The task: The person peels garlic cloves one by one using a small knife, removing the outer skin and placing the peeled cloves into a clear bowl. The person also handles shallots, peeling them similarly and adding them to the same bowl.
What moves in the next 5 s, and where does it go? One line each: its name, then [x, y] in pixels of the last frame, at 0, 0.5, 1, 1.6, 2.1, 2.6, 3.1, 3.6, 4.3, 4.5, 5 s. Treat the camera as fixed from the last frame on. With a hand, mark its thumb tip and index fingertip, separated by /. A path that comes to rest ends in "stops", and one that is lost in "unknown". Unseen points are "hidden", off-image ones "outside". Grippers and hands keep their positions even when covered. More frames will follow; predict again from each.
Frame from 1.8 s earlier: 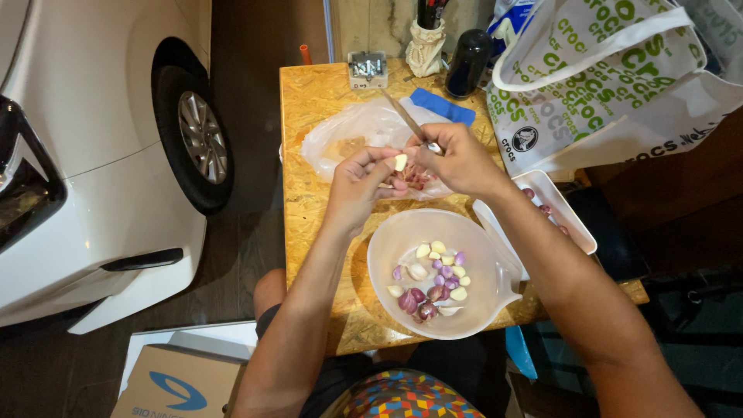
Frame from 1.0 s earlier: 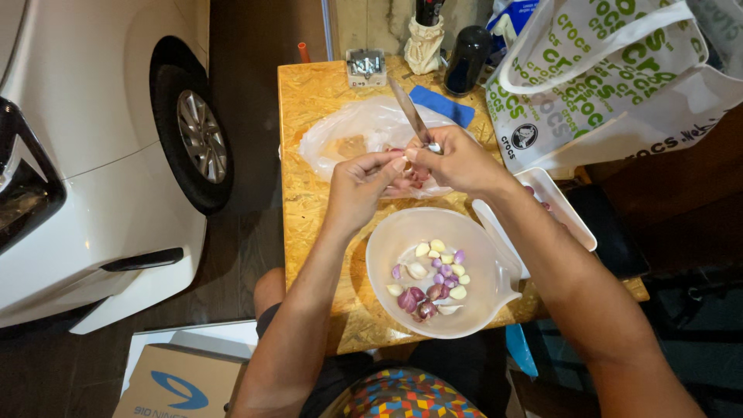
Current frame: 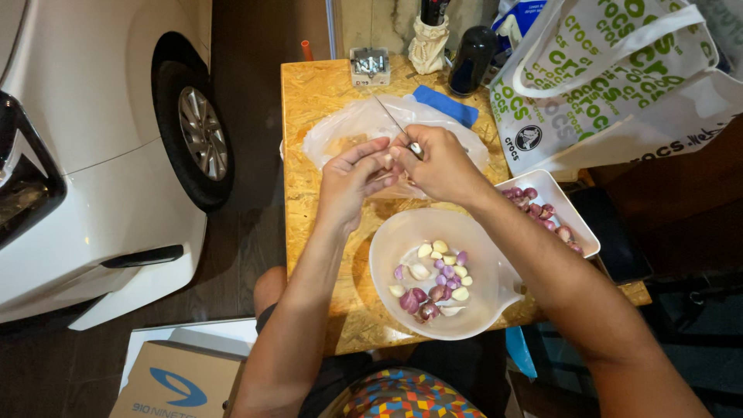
small knife: [401, 129] [417, 104] [431, 102] [434, 162] [412, 126] [427, 150] [435, 151] [389, 157] [394, 154] [406, 156] [423, 136]
pale garlic clove: [390, 157] [393, 150] [379, 146] [368, 148] [371, 151] [369, 150] [388, 148] [392, 149] [391, 149] [397, 153] [390, 152]
left hand: [380, 158]/[386, 145] [384, 151]/[393, 142] [366, 143]/[375, 135] [354, 139]/[369, 139] [359, 140]/[371, 143] [357, 136]/[371, 147] [385, 153]/[392, 140] [387, 158]/[396, 142] [385, 154]/[401, 137] [386, 153]/[405, 139] [384, 154]/[391, 143]
right hand: [394, 151]/[398, 157] [405, 139]/[406, 147] [418, 129]/[418, 140] [437, 208]/[440, 205] [404, 144]/[412, 140] [426, 198]/[422, 185] [431, 187]/[429, 172] [419, 177]/[399, 139] [418, 167]/[401, 147] [421, 165]/[403, 151] [436, 145]/[421, 145]

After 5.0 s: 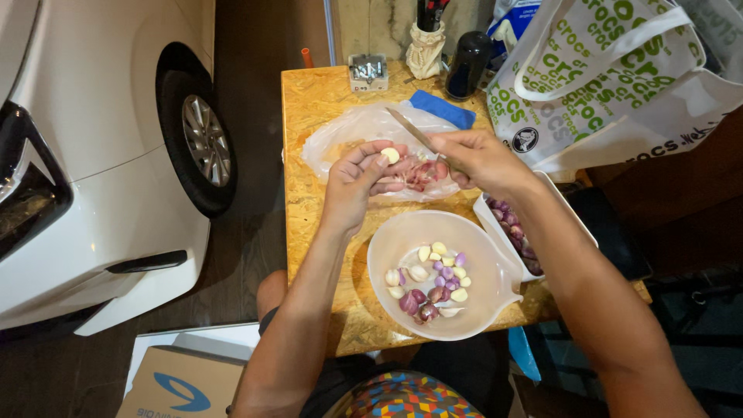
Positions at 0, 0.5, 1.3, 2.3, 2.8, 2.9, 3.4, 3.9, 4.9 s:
small knife: [423, 138] [400, 139] [393, 141] [419, 129] [401, 121] [403, 117] [403, 142] [408, 144] [439, 155]
garlic clove with papery skin: [392, 278] [392, 278] [392, 278] [392, 278] [392, 278] [392, 278] hidden hidden [412, 201]
left hand: [384, 157]/[391, 145] [382, 156]/[383, 144] [380, 154]/[383, 143] [370, 149]/[384, 147] [386, 159]/[392, 150] [385, 159]/[387, 149] [424, 265]/[434, 250] [403, 283]/[401, 272] [399, 195]/[400, 227]
right hand: [435, 147]/[421, 147] [411, 159]/[407, 134] [412, 151]/[392, 144] [428, 147]/[432, 141] [400, 158]/[400, 159] [403, 155]/[404, 158] [410, 168]/[413, 165] [414, 171]/[420, 173] [427, 201]/[418, 187]

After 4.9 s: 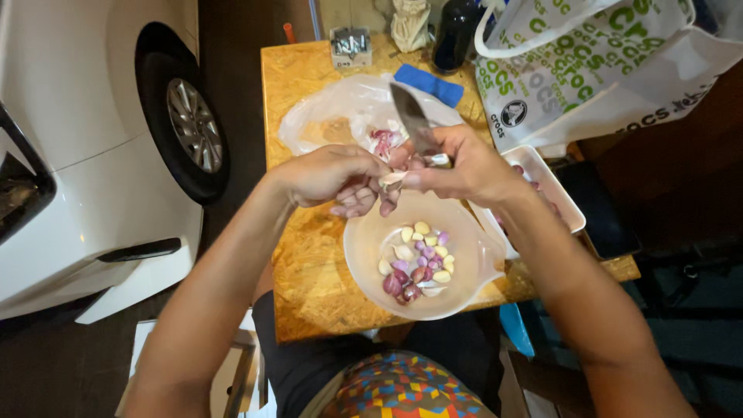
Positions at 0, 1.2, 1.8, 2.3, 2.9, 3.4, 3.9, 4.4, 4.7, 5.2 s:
small knife: [420, 130] [374, 117] [372, 122] [370, 123] [382, 112] [403, 102] [400, 107] [388, 96] [391, 85] [405, 78]
garlic clove with papery skin: [392, 179] [372, 131] [369, 131] [368, 131] [363, 129] [356, 126] [364, 131] [371, 131] [372, 127] [373, 122]
left hand: [381, 173]/[383, 206] [373, 141]/[367, 129] [373, 141]/[366, 132] [373, 140]/[366, 132] [364, 138]/[361, 121] [349, 128]/[350, 124] [360, 133]/[363, 127] [370, 141]/[366, 129] [368, 138]/[370, 129] [374, 137]/[376, 113]
right hand: [409, 178]/[400, 164] [397, 132]/[377, 117] [397, 138]/[375, 124] [395, 139]/[374, 126] [401, 122]/[381, 120] [399, 125]/[393, 127] [398, 122]/[404, 122] [383, 134]/[374, 127] [384, 127]/[375, 122] [384, 123]/[387, 121]

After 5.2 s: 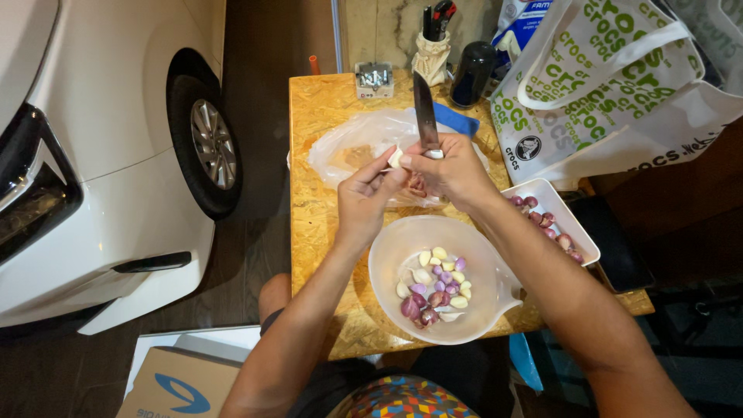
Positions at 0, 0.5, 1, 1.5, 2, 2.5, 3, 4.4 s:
small knife: [426, 120] [399, 169] [394, 168] [398, 156] [387, 155] [413, 143] [422, 143] [434, 221]
garlic clove with papery skin: [395, 158] [385, 163] [385, 170] [389, 162] [382, 162] [386, 166] [393, 171] [389, 157]
left hand: [395, 172]/[396, 149] [385, 175]/[388, 155] [386, 178]/[391, 166] [383, 169]/[385, 150] [376, 162]/[376, 154] [379, 170]/[385, 153] [395, 177]/[392, 159] [391, 164]/[394, 146]
right hand: [405, 160]/[407, 157] [414, 177]/[394, 145] [410, 179]/[391, 159] [417, 167]/[399, 157] [407, 171]/[390, 154] [426, 151]/[408, 142] [435, 149]/[413, 147] [432, 235]/[418, 208]

